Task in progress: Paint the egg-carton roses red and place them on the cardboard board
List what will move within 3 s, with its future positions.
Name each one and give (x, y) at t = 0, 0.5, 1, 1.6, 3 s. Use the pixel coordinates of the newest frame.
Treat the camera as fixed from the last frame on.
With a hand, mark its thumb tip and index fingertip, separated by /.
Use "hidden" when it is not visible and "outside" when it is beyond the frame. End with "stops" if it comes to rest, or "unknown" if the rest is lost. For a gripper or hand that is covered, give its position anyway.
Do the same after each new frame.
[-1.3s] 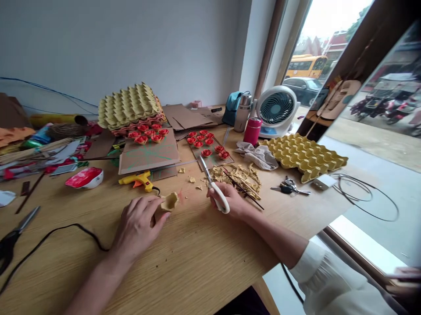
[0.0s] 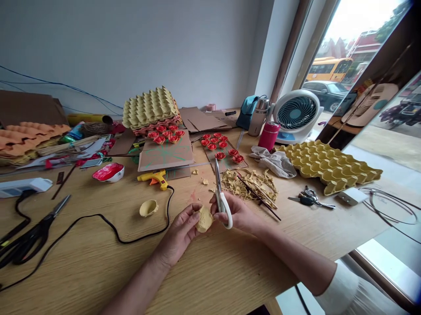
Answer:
white-handled scissors: hidden (222, 194) (225, 195) (219, 202) (221, 200)
yellow egg-carton cup: (205, 219) (206, 220) (205, 214) (191, 206) (193, 209)
left hand: (202, 213)/(201, 210) (205, 216)/(203, 218) (200, 211)/(203, 202) (200, 211)/(188, 198) (202, 216)/(193, 198)

